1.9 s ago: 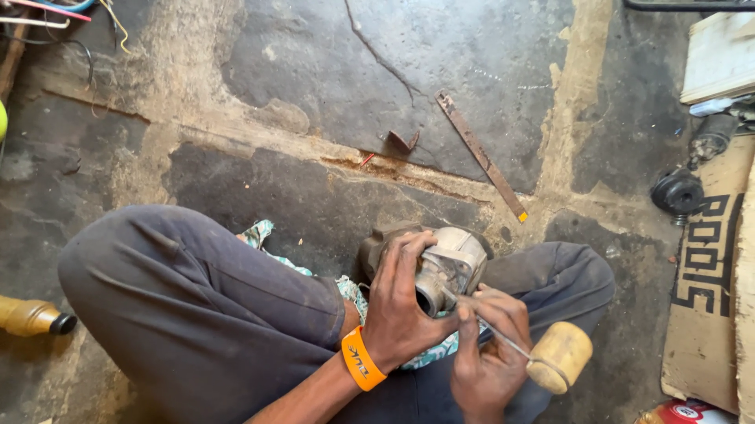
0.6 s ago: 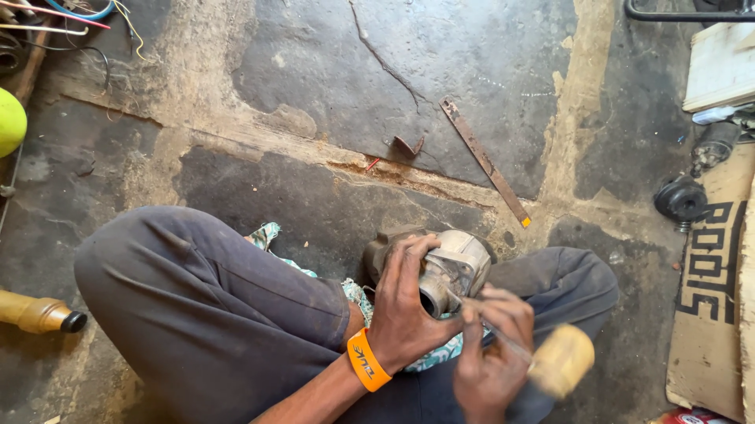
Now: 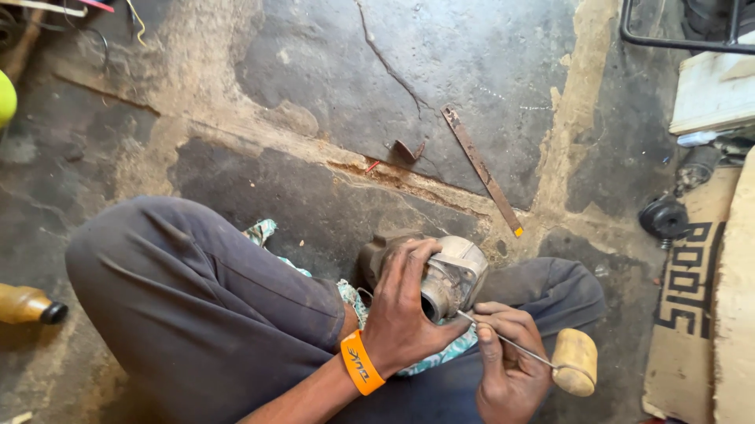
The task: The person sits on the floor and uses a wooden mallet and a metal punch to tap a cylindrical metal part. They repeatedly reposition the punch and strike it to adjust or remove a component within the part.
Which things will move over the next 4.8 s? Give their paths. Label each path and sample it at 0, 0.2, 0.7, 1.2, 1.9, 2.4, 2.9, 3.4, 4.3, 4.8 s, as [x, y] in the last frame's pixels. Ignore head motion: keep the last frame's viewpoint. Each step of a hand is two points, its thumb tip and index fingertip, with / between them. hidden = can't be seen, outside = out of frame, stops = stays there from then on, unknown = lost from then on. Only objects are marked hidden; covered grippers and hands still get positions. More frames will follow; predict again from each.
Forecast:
grey cylindrical metal motor housing: [451, 276] [459, 273] [461, 272] [461, 273] [451, 272] [441, 268] [442, 269] [454, 261] [420, 265] [407, 269]
thin metal tool with wooden handle: [551, 364] [564, 346] [565, 335] [542, 366] [522, 357] [506, 344] [510, 334] [555, 279] [496, 232] [498, 234]
left hand: [470, 316]/[436, 242] [476, 323]/[445, 239] [473, 318]/[451, 245] [478, 312]/[451, 240] [471, 306]/[438, 237] [459, 298]/[429, 237] [463, 295]/[429, 236] [459, 308]/[456, 217] [395, 323]/[453, 243] [430, 312]/[368, 226]
right hand: [482, 327]/[480, 318] [499, 309]/[497, 304] [491, 297]/[494, 289] [474, 306]/[476, 304] [462, 296]/[466, 294] [446, 292]/[450, 288] [457, 286]/[463, 283] [526, 256]/[519, 252] [471, 222]/[462, 220] [469, 225]/[458, 223]

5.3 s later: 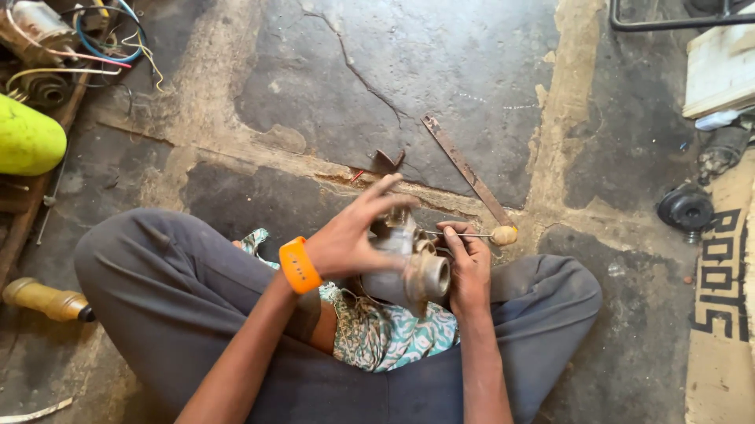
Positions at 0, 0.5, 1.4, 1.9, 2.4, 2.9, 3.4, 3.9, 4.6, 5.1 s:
grey cylindrical metal motor housing: [401, 261] [411, 269] [408, 275] [398, 267] [417, 260] [428, 260] [433, 261] [436, 267] [424, 268] [433, 270]
thin metal tool with wooden handle: [484, 236] [506, 234] [536, 350] [538, 340] [563, 326] [555, 282] [547, 296] [544, 299] [506, 332] [528, 321]
left hand: [411, 273]/[412, 202] [421, 246]/[410, 188] [412, 214]/[406, 210] [417, 253]/[392, 201] [429, 305]/[434, 237] [436, 263]/[442, 223] [441, 262]/[444, 220] [444, 278]/[447, 232] [444, 238]/[448, 196] [446, 226]/[448, 207]
right hand: [449, 230]/[441, 227] [462, 227]/[467, 222] [486, 335]/[484, 320] [484, 324]/[488, 308] [510, 314]/[511, 299] [494, 277]/[495, 269] [481, 285]/[485, 279] [479, 292]/[483, 282] [454, 321]/[455, 312] [480, 310]/[481, 303]

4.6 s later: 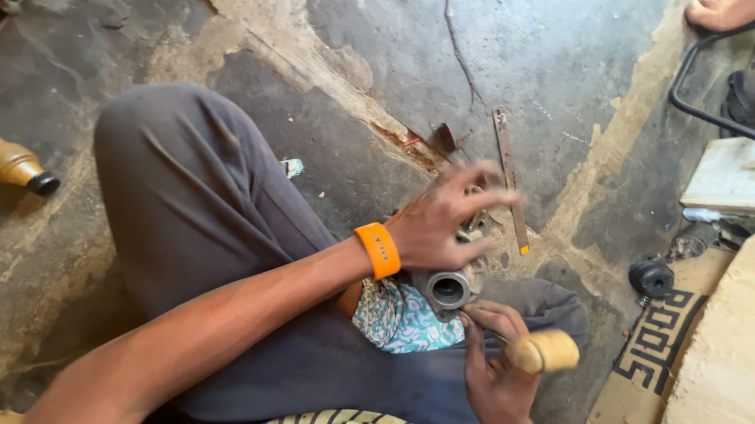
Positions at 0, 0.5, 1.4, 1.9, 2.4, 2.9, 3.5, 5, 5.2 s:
thin metal tool with wooden handle: [516, 346] [533, 340] [492, 361] [533, 340] [527, 321] [524, 329] [528, 364] [498, 381] [494, 383]
left hand: [485, 240]/[506, 202] [485, 227]/[490, 210] [483, 223]/[490, 209] [484, 222]/[492, 209] [487, 223]/[492, 211] [484, 222]/[490, 208] [487, 222]/[493, 208] [479, 223]/[484, 207] [478, 222]/[482, 207]
right hand: [462, 320]/[469, 312] [488, 316]/[489, 310] [460, 330]/[454, 320] [475, 315]/[477, 326] [475, 315]/[477, 320] [485, 316]/[495, 321] [477, 328]/[484, 328] [457, 330]/[460, 344] [456, 329]/[458, 343]

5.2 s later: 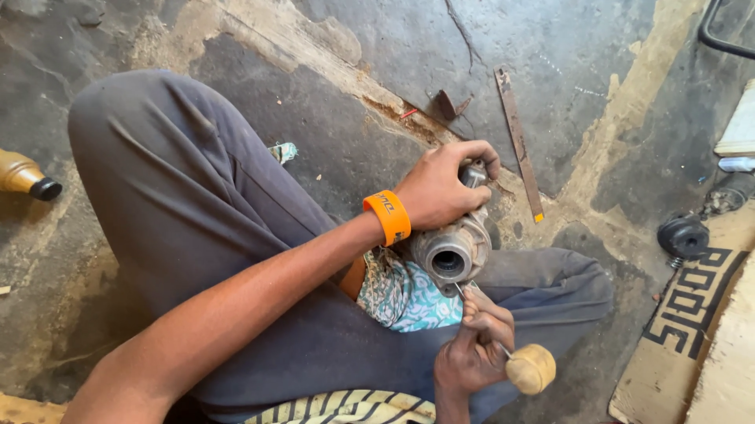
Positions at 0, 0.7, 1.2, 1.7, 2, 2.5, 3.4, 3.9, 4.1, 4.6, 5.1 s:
thin metal tool with wooden handle: [511, 356] [509, 357] [509, 355] [509, 353] [511, 342] [525, 314] [539, 304] [509, 311] [534, 308] [544, 298] [585, 307]
left hand: [484, 192]/[488, 176] [483, 192]/[486, 174] [482, 192]/[484, 174] [482, 194]/[484, 176] [480, 193]/[482, 175] [482, 192]/[485, 174] [487, 188]/[491, 173] [486, 190]/[491, 174] [490, 190]/[496, 176] [493, 186]/[496, 171] [496, 197]/[478, 158]
right hand: [469, 304]/[472, 317] [471, 304]/[472, 317] [467, 305]/[469, 319] [466, 305]/[468, 319] [465, 302]/[471, 313] [468, 296]/[471, 298] [482, 286]/[481, 297] [478, 301]/[473, 296] [483, 293]/[482, 298] [499, 280]/[511, 293] [534, 288]/[543, 299]

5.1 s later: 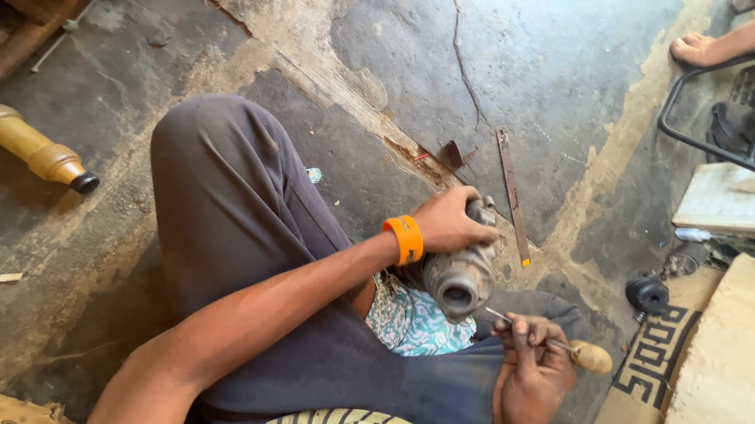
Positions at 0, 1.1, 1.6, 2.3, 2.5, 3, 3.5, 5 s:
grey cylindrical metal motor housing: [461, 266] [472, 240] [476, 248] [469, 253] [464, 264] [458, 276] [436, 275] [422, 270]
thin metal tool with wooden handle: [566, 347] [580, 355] [601, 346] [611, 342] [590, 371] [528, 385] [556, 413] [417, 369]
left hand: [492, 238]/[476, 203] [499, 196]/[466, 187] [504, 202]/[462, 203] [487, 200]/[460, 192] [450, 217]/[454, 201] [453, 262]/[475, 224] [420, 315]/[473, 262] [414, 302]/[448, 240]
right hand: [520, 327]/[528, 338] [537, 332]/[545, 321] [546, 321]/[562, 311] [546, 315]/[558, 306] [538, 333]/[539, 322] [498, 369]/[525, 364] [567, 419]/[540, 394] [400, 353]/[400, 347]

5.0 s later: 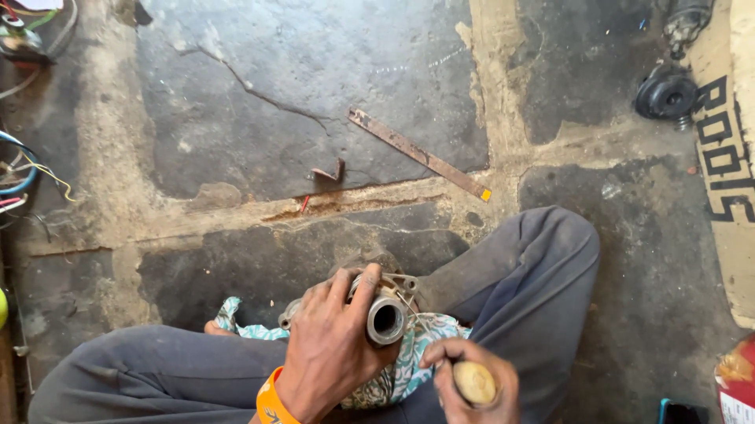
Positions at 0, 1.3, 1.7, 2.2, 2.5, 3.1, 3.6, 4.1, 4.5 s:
thin metal tool with wooden handle: [462, 370] [448, 345] [457, 353] [486, 331] [466, 362] [422, 381] [415, 387] [430, 379] [515, 329]
left hand: [389, 335]/[370, 262] [385, 342]/[377, 264] [383, 343]/[377, 264] [387, 342]/[379, 265] [388, 341]/[378, 266] [388, 336]/[377, 263] [391, 336]/[379, 266] [396, 336]/[380, 258] [392, 339]/[391, 253]
right hand: [439, 366]/[431, 362] [440, 358]/[427, 318] [437, 355]/[423, 319] [462, 338]/[450, 317] [451, 361]/[442, 331] [405, 395]/[411, 387] [403, 408]/[410, 394] [404, 394]/[421, 390] [472, 335]/[497, 335]

